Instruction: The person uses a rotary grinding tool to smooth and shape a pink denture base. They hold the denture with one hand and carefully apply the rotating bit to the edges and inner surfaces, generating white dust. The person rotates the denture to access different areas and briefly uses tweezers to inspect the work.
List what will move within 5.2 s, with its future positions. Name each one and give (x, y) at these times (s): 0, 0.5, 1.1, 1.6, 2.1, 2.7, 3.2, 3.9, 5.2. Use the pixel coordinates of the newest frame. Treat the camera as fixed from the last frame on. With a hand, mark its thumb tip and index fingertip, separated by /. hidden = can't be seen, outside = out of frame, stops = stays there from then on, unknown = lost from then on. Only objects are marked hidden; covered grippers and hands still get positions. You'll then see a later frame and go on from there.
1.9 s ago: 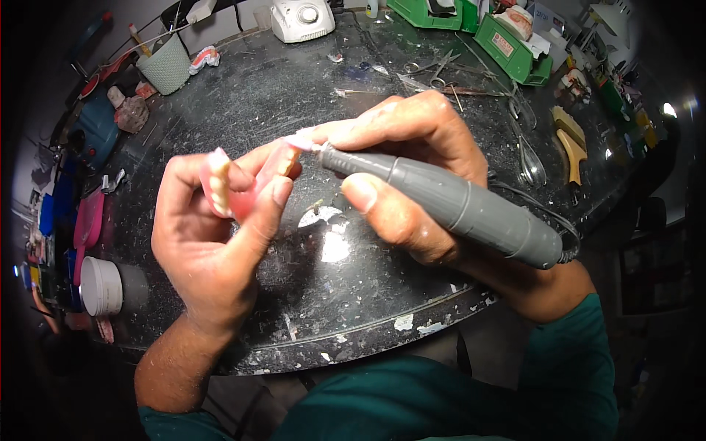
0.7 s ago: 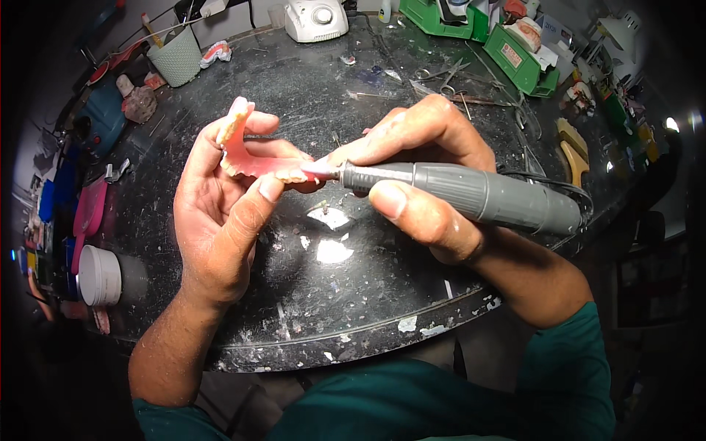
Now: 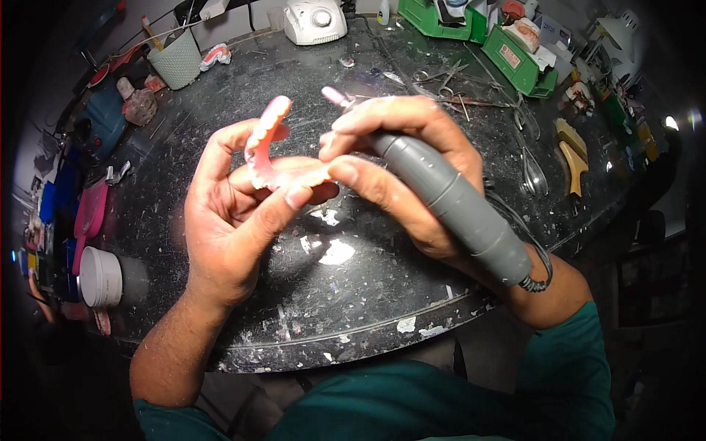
pink denture with teeth: (268, 165) (271, 139) (278, 129) (284, 147) (287, 149) (296, 153) stops
gray rotary grinding handpiece: (443, 196) (429, 158) (428, 146) (433, 221) (435, 211) (417, 228) stops
left hand: (295, 186)/(273, 111) (285, 164)/(279, 127) (288, 167)/(280, 140) (299, 183)/(282, 152) (301, 185)/(284, 153) (300, 189)/(288, 152) (298, 188)/(292, 156) (301, 190)/(294, 157) (304, 192)/(297, 150)
right hand: (347, 175)/(348, 128) (336, 171)/(333, 125) (353, 141)/(346, 117) (354, 209)/(350, 165) (361, 208)/(353, 165) (335, 225)/(325, 178) (336, 221)/(328, 180) (339, 221)/(327, 176) (340, 221)/(329, 173)

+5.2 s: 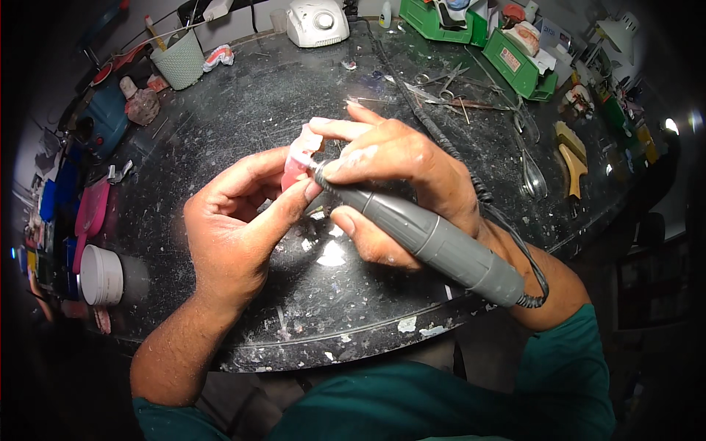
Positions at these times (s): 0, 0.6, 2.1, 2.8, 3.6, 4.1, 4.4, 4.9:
pink denture with teeth: (300, 153) (302, 153) (302, 153) (301, 153) (304, 141) (310, 140) (315, 122) (300, 117)
gray rotary grinding handpiece: (419, 233) (421, 237) (422, 233) (418, 234) (445, 191) (426, 194) (440, 183) (481, 119)
left hand: (308, 192)/(301, 150) (309, 192)/(301, 150) (305, 191)/(299, 149) (307, 192)/(301, 148) (297, 174)/(302, 141) (293, 174)/(287, 124) (290, 172)/(288, 149) (275, 155)/(270, 138)
right hand: (343, 221)/(334, 173) (343, 215)/(337, 174) (344, 222)/(333, 184) (342, 222)/(332, 175) (353, 166)/(362, 107) (345, 168)/(343, 125) (351, 150)/(355, 112) (400, 69)/(382, 57)

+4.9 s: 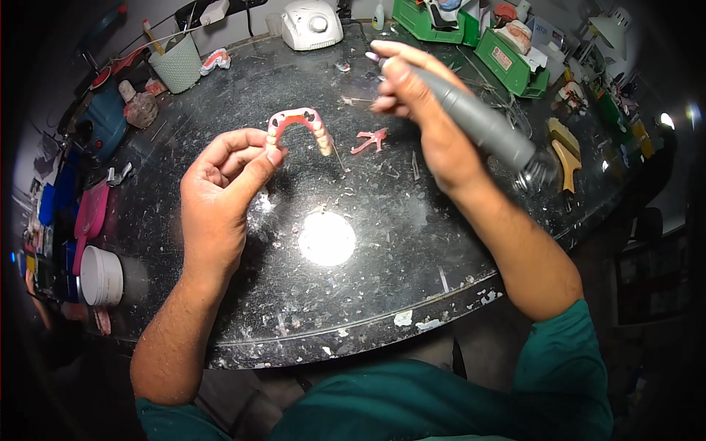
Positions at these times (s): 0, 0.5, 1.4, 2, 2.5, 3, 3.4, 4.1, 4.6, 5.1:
pink denture with teeth: (296, 117) (266, 103) (257, 107) (261, 88) (249, 102) (259, 97) (237, 103) (260, 119) (283, 120) (287, 129)
gray rotary grinding handpiece: (469, 115) (400, 109) (399, 117) (399, 117) (399, 117) (399, 117) (399, 117) hidden hidden hidden
flat metal scalpel: hidden hidden hidden hidden hidden (417, 41) (472, 16) (384, 114) (397, 180) (396, 185)
left hand: (272, 154)/(268, 138) (239, 131)/(248, 131) (250, 130)/(241, 123) (234, 116)/(256, 105) (245, 121)/(259, 108) (247, 119)/(261, 108) (229, 122)/(255, 112) (263, 146)/(266, 121) (281, 166)/(282, 127) (284, 167)/(285, 131)
right hand: (389, 69)/(373, 59) (388, 127)/(414, 131) (416, 93)/(423, 89) (422, 89)/(422, 89) (419, 91)/(423, 83) (432, 54)/(427, 49) (489, 28)/(478, 9) (375, 104)/(352, 97) (336, 177)/(332, 158) (339, 168)/(337, 157)

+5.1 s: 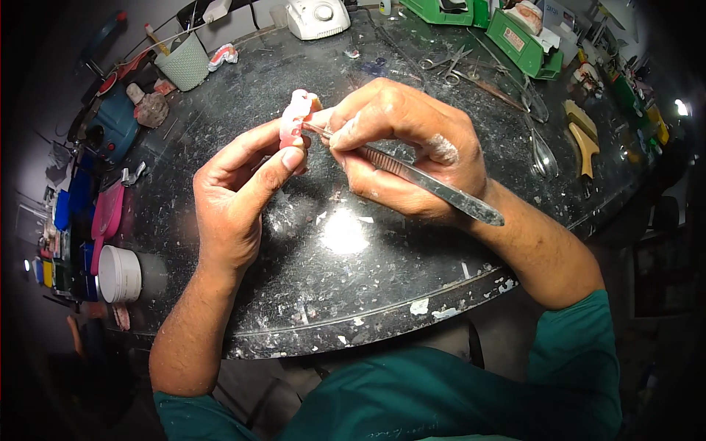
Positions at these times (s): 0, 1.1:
flat metal scalpel: (406, 173) (410, 157)

